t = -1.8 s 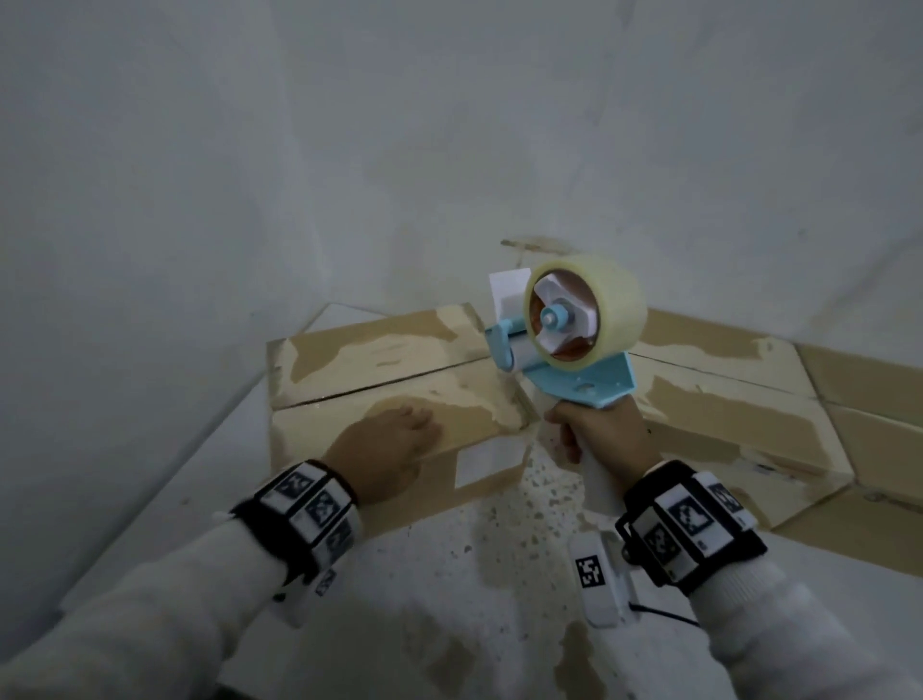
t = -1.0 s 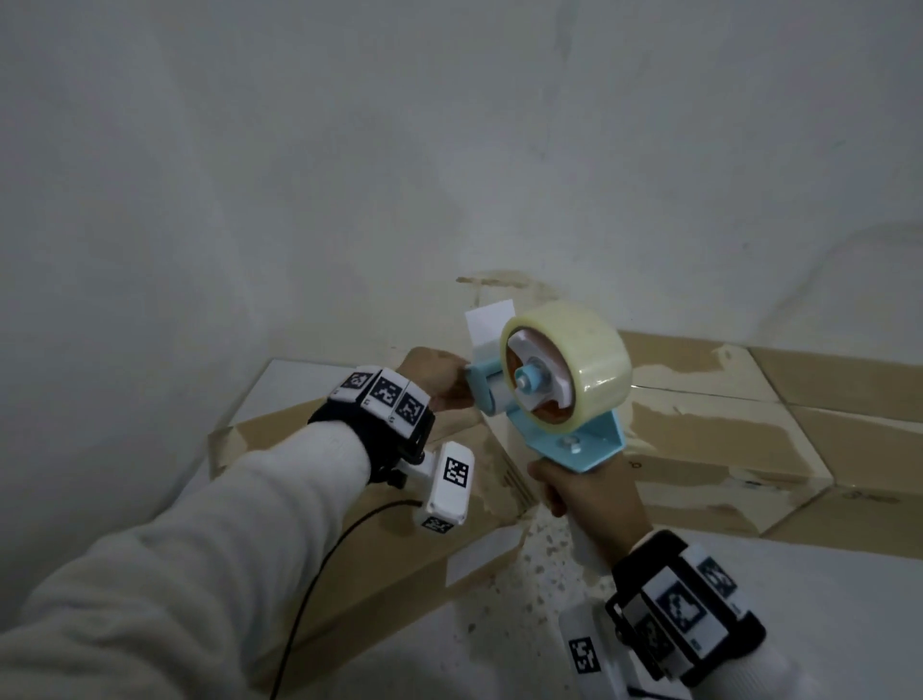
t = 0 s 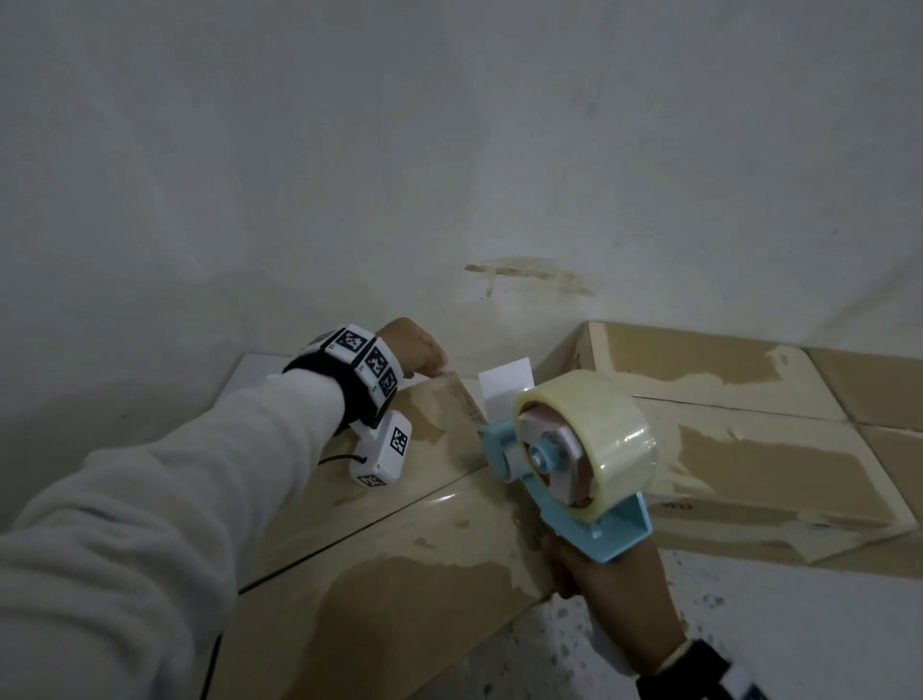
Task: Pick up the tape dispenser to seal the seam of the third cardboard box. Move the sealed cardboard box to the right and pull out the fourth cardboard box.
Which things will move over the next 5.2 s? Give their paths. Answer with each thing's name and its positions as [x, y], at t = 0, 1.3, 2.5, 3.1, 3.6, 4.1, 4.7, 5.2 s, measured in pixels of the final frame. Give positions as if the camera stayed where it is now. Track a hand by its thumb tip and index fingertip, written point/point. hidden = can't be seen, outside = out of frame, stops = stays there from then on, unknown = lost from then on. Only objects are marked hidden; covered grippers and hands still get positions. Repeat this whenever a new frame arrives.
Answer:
blue tape dispenser with clear tape roll: [570, 469] [676, 610] outside outside [685, 660] [709, 650] outside outside
cardboard box with torn top and white label: [382, 548] [426, 569] [334, 575] [335, 577] [335, 564] [339, 576] [399, 557] [428, 553]
left hand: [445, 367]/[441, 370] [488, 440]/[450, 367] [530, 560]/[531, 472] [551, 547]/[534, 472] [536, 539]/[529, 470] [560, 541]/[523, 466] [573, 587]/[554, 485] [587, 608]/[571, 485]
right hand: [547, 538]/[561, 553] [633, 684]/[663, 694] outside outside [617, 693]/outside [653, 697]/outside outside/[678, 691] outside/[661, 642]

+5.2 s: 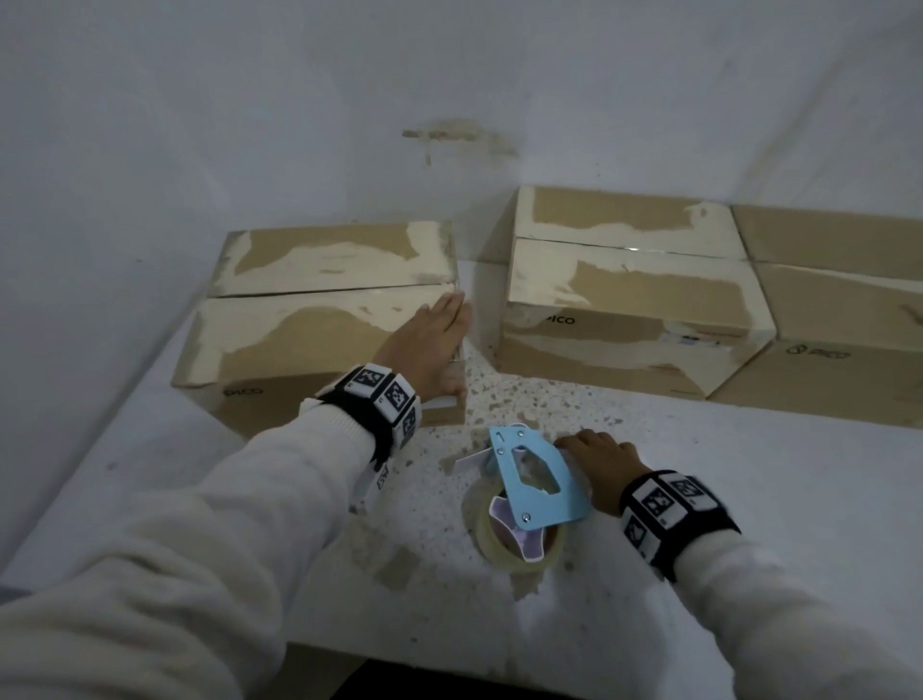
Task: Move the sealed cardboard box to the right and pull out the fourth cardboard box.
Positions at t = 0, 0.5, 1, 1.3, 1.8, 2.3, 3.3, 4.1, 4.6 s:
blue tape dispenser with clear tape roll: [531, 494] [511, 462] stops
cardboard box with torn top and white label: [329, 318] [336, 321] [325, 321] [325, 322] [319, 340] [326, 340] [352, 343] [352, 342] [340, 337]
left hand: [472, 387]/[465, 295] [281, 336]/[265, 310] [233, 358]/[186, 320] [219, 342]/[185, 310] [217, 352]/[198, 286] [241, 301]/[229, 268] [238, 252]/[243, 213] [233, 264]/[252, 267] [227, 266]/[242, 266]
right hand: [573, 481]/[552, 436] [430, 325]/[435, 302] [439, 337]/[467, 309] [452, 336]/[467, 307] [445, 335]/[444, 300] [454, 290]/[444, 273] [452, 242]/[443, 233] [446, 245]/[450, 258] [434, 251]/[440, 283]

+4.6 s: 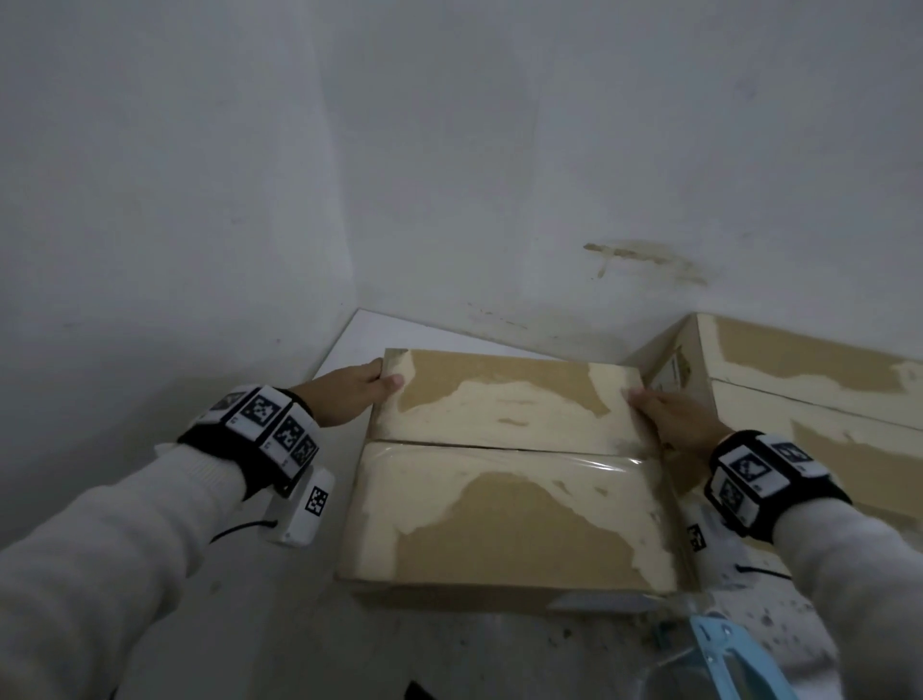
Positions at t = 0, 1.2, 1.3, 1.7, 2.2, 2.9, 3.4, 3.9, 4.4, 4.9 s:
cardboard box with torn top and white label: [512, 476] [507, 440] [510, 444] [513, 436] [510, 441] stops
left hand: [404, 381]/[402, 371] [408, 414]/[384, 373] [399, 432]/[368, 390] [399, 418]/[379, 387] [383, 492]/[374, 472] [351, 486]/[338, 495] [351, 486]/[348, 494] [354, 472]/[351, 487] [354, 473]/[343, 444] [358, 463]/[362, 457]
right hand: [631, 392]/[623, 423] [631, 455]/[630, 420] [637, 477]/[635, 435] [605, 520]/[633, 437] [628, 522]/[640, 496] [660, 521]/[659, 517] [663, 525]/[672, 537] [662, 532]/[656, 521] [659, 540]/[673, 502] [668, 516]/[636, 512]

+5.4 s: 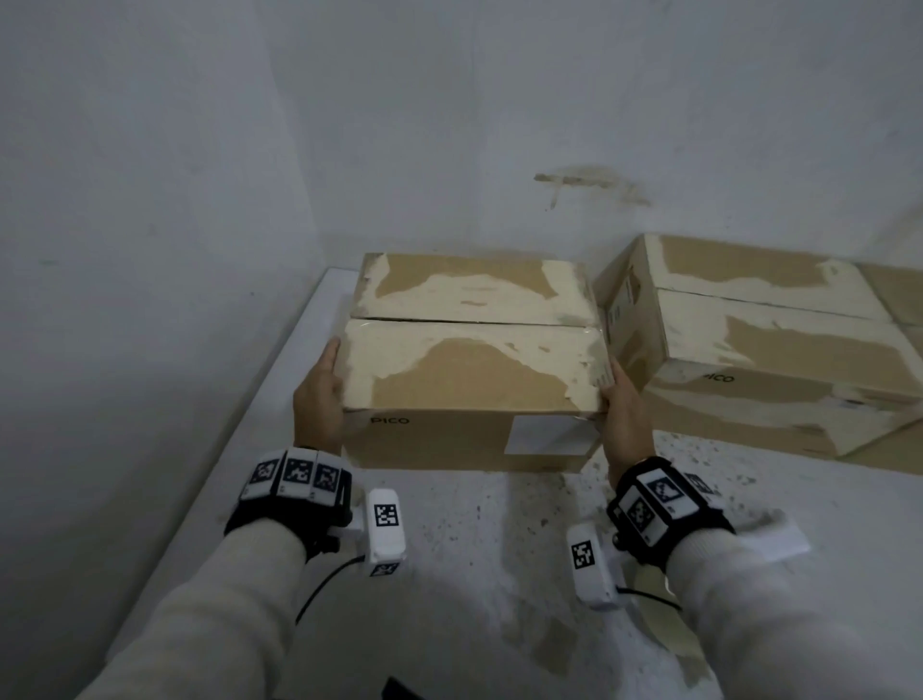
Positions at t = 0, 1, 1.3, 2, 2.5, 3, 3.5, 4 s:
cardboard box with torn top and white label: [473, 361] [470, 363] [470, 360] [470, 358] [473, 363] [481, 356] [529, 300] [528, 302]
left hand: [337, 358]/[339, 342] [358, 335]/[342, 315] [435, 334]/[413, 293] [427, 356]/[395, 308] [404, 346]/[348, 305] [471, 443]/[447, 330] [501, 360]/[494, 273] [500, 355]/[498, 275]
right hand: [608, 380]/[602, 354] [586, 352]/[586, 337] [515, 342]/[523, 310] [529, 359]/[558, 316] [539, 361]/[569, 321] [522, 436]/[538, 340] [558, 367]/[573, 285] [561, 356]/[579, 288]

